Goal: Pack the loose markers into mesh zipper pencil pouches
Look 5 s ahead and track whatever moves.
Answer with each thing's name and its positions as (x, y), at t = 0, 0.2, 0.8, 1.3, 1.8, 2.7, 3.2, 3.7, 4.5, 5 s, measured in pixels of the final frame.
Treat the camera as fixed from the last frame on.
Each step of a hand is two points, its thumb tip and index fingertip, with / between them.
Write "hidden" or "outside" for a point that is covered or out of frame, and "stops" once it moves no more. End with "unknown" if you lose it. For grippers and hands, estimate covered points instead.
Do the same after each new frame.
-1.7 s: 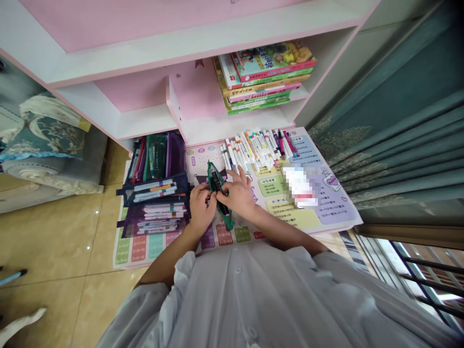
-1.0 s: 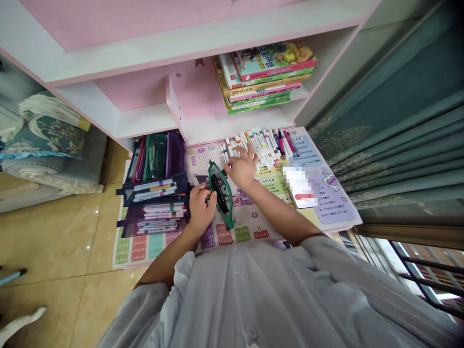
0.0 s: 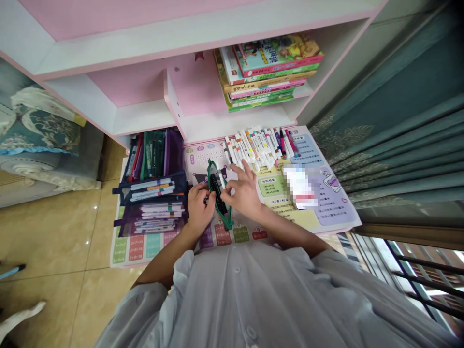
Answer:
white marker with dark cap: (223, 182) (220, 187) (223, 194) (223, 194) (223, 194) (223, 194) (223, 194) (223, 194) hidden hidden
white marker with dark tip: (230, 153) (230, 153) (230, 153) (226, 156) (228, 166) (219, 192) (219, 195) (219, 195) hidden hidden
white marker with red cap: hidden hidden hidden hidden hidden hidden (230, 152) (226, 176) (218, 190) (218, 193)
right hand: (225, 189)/(228, 195) (223, 198)/(225, 202) (227, 169)/(230, 170) (225, 163)/(228, 158) (229, 170)/(231, 175) (225, 178)/(227, 179) (231, 157)/(233, 152) (226, 181)/(231, 186) (218, 194)/(224, 196) (230, 164)/(232, 161)

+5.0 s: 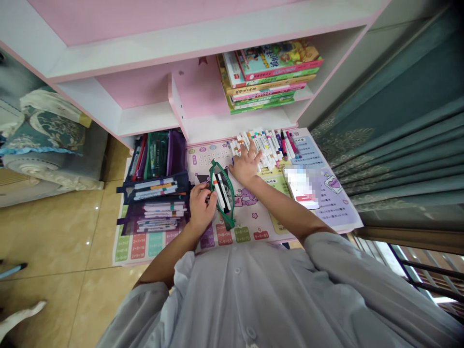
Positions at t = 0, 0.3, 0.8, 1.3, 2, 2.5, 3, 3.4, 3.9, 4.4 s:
blue marker: (234, 161) (234, 160) (232, 159) (222, 186) (225, 196) (224, 198) (224, 198) (224, 198) hidden hidden
white marker with green cap: hidden hidden hidden (216, 156) (216, 156) (216, 156) (216, 155) (223, 162) (220, 183) (220, 184)
right hand: (231, 165)/(233, 162) (233, 162)/(233, 160) (232, 164)/(234, 165) (223, 196)/(226, 198) (224, 185)/(227, 188) (219, 162)/(222, 163) (220, 162)/(221, 162) (228, 166)/(231, 171) (220, 194)/(225, 198) (217, 192)/(224, 195)

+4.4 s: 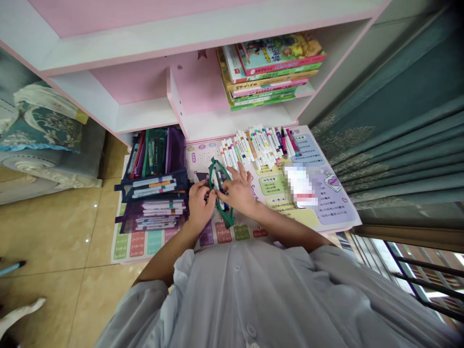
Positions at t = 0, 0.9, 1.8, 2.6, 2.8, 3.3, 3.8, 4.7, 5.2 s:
white marker with colored cap: hidden (224, 157) (221, 177) (221, 186) (221, 188) hidden hidden hidden hidden
white marker with orange cap: hidden hidden hidden hidden hidden (225, 157) (224, 176) (217, 181) (220, 186)
right hand: (216, 190)/(224, 193) (221, 162)/(225, 161) (223, 184)/(227, 188) (220, 175)/(224, 181) (227, 164)/(228, 166) (224, 164)/(226, 161) (227, 180)/(231, 187) (218, 190)/(224, 192) (228, 161)/(230, 159)

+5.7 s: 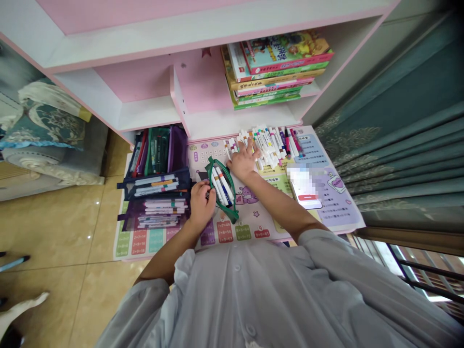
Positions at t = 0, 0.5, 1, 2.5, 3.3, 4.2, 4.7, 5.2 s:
green mesh zipper pouch: (223, 189) (222, 189) (222, 189) (230, 202) (238, 193) (240, 192) stops
white marker with colored cap: (230, 155) (227, 178) (222, 183) hidden hidden hidden hidden hidden
left hand: (212, 189)/(213, 192) (212, 189)/(213, 192) (212, 189)/(213, 192) (223, 191)/(220, 198) (217, 207)/(218, 197) (217, 199)/(215, 201) stops
right hand: (230, 161)/(231, 160) (230, 185)/(233, 189) (225, 188)/(228, 192) (248, 181)/(246, 188) (269, 184)/(267, 188) (231, 204)/(235, 201) (220, 201)/(222, 200) (222, 201)/(225, 207)

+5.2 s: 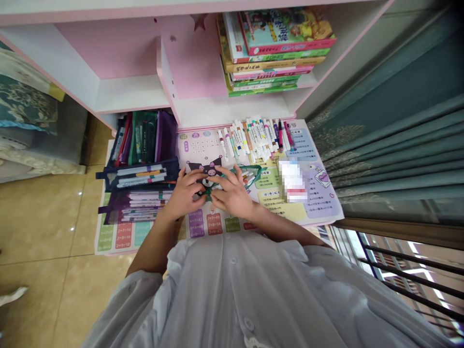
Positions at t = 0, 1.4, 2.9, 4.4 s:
right hand: (212, 194)/(215, 199) (218, 189)/(219, 194) (224, 188)/(224, 193) (231, 186)/(231, 192)

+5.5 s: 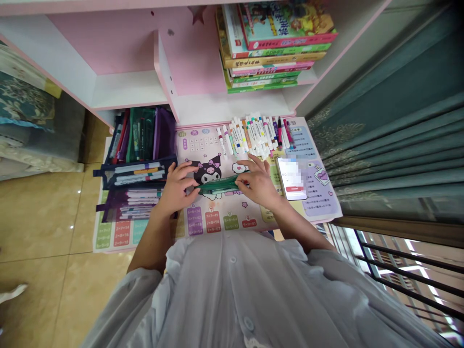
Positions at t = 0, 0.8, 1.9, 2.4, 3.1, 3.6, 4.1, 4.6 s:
green mesh zipper pouch: (226, 184) (226, 183) (226, 182) (227, 181) (228, 180) (228, 183) (231, 185) (178, 166)
left hand: (198, 187)/(196, 191) (197, 187)/(195, 190) (195, 186)/(192, 189) (195, 186)/(192, 189) (194, 186)/(191, 190) (199, 191)/(196, 193) (206, 192)/(206, 196) (139, 173)/(139, 171)
right hand: (238, 180)/(238, 187) (245, 179)/(244, 185) (254, 176)/(254, 183) (258, 175)/(257, 181) (267, 170)/(265, 177) (257, 175)/(255, 171) (254, 180)/(254, 183) (206, 168)/(210, 172)

